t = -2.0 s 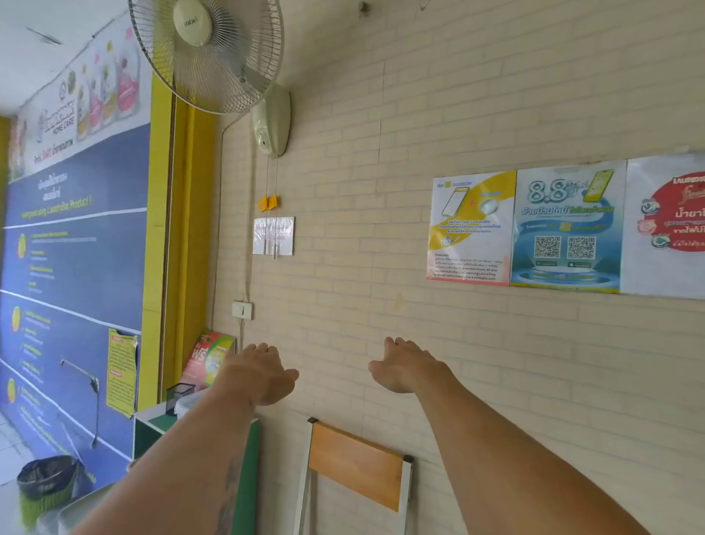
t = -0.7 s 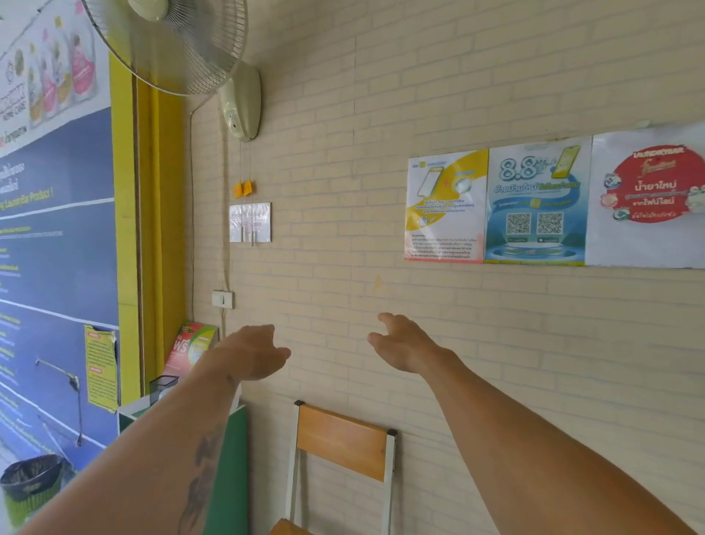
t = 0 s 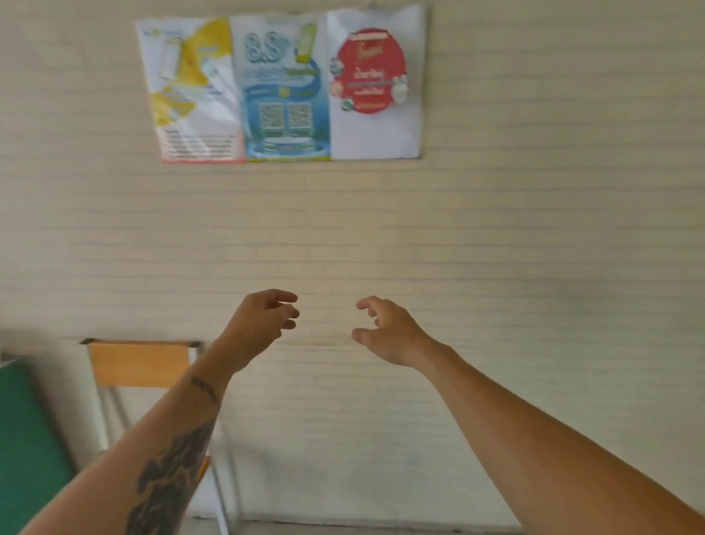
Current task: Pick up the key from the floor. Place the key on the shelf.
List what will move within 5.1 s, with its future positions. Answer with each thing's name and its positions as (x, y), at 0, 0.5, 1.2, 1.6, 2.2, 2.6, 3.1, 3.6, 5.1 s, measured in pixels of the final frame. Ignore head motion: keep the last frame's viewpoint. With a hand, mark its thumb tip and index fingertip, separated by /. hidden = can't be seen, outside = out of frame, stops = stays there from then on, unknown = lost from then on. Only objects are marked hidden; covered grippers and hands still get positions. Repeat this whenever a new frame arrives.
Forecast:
left hand: (285, 313)/(296, 305) (533, 347)/(539, 343) outside outside outside outside outside outside outside
right hand: (353, 330)/(358, 304) (593, 383)/(590, 363) outside outside outside outside outside outside outside

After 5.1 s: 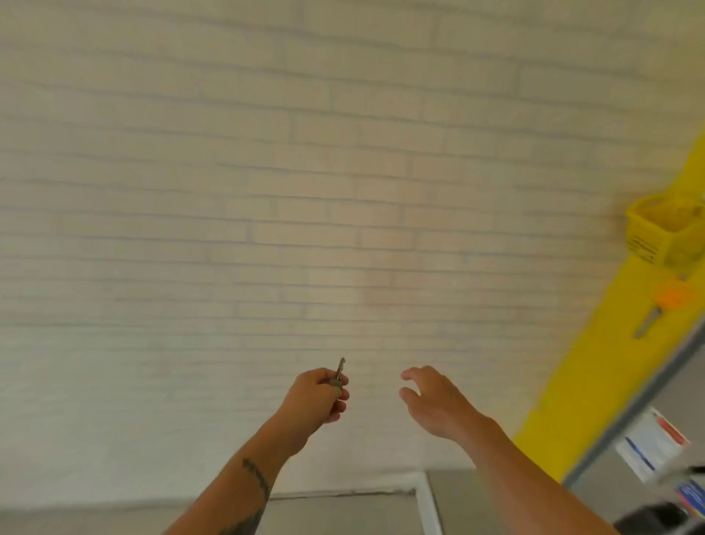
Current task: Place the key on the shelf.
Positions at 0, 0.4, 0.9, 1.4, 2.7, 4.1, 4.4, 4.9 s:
small metal key: (338, 374) outside hidden hidden outside outside stops
left hand: (322, 398)/(339, 390) outside unknown
right hand: (397, 386)/(395, 373) (52, 448)/(71, 423) outside unknown

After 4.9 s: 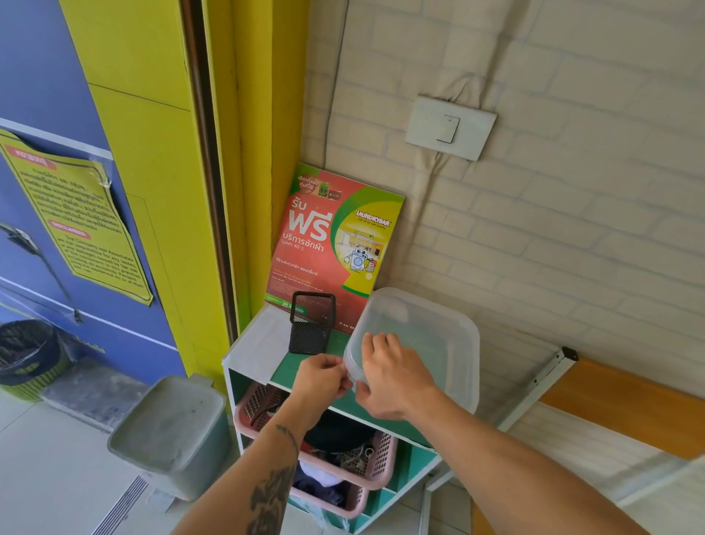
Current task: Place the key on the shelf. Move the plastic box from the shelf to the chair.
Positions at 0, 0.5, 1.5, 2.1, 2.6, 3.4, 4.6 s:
clear plastic box lid: (415, 347) (415, 346) (432, 335) (422, 347) (469, 340) outside outside
left hand: (343, 368)/(349, 372) (342, 368)/(347, 371) (344, 333)/(353, 333) (378, 334)/(376, 316) (412, 332)/(419, 312) (596, 524)/(593, 518) (565, 502)/(564, 497)
right hand: (359, 379)/(371, 333) (360, 376)/(363, 330) (391, 360)/(381, 330) (466, 356)/(472, 342) (520, 361)/(517, 343) outside outside/(629, 511)

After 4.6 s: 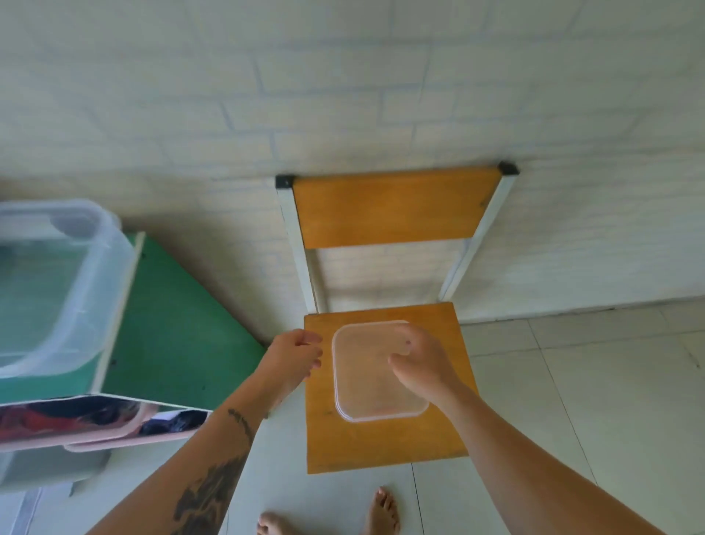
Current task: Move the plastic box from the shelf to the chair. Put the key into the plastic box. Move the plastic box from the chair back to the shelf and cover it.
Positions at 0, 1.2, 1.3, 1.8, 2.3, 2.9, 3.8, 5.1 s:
small metal key: outside outside outside outside outside outside (12, 306) (12, 306)
clear plastic box lid: (378, 371) (53, 506) (53, 506) (53, 506) (53, 506) (53, 506) (53, 506) (379, 370)
left hand: (313, 352)/(321, 343) outside outside outside outside outside outside (350, 391)/(338, 363)
right hand: (396, 356)/(391, 323) outside outside outside (1, 378)/outside (6, 378)/(2, 380) outside (415, 394)/(421, 366)

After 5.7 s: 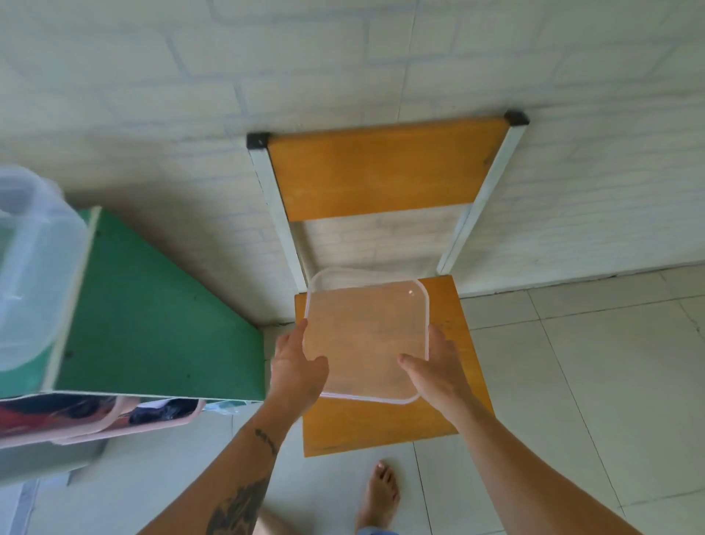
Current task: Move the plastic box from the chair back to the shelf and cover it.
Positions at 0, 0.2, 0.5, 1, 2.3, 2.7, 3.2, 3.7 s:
clear plastic box lid: (366, 335) (356, 302) (216, 233) outside outside outside outside outside
left hand: (317, 356)/(304, 314) (279, 333)/(263, 277) (113, 272)/(105, 198) outside outside outside outside outside
right hand: (402, 352)/(416, 325) (407, 317)/(432, 278) (325, 233)/(360, 181) outside/(51, 132) outside outside outside outside

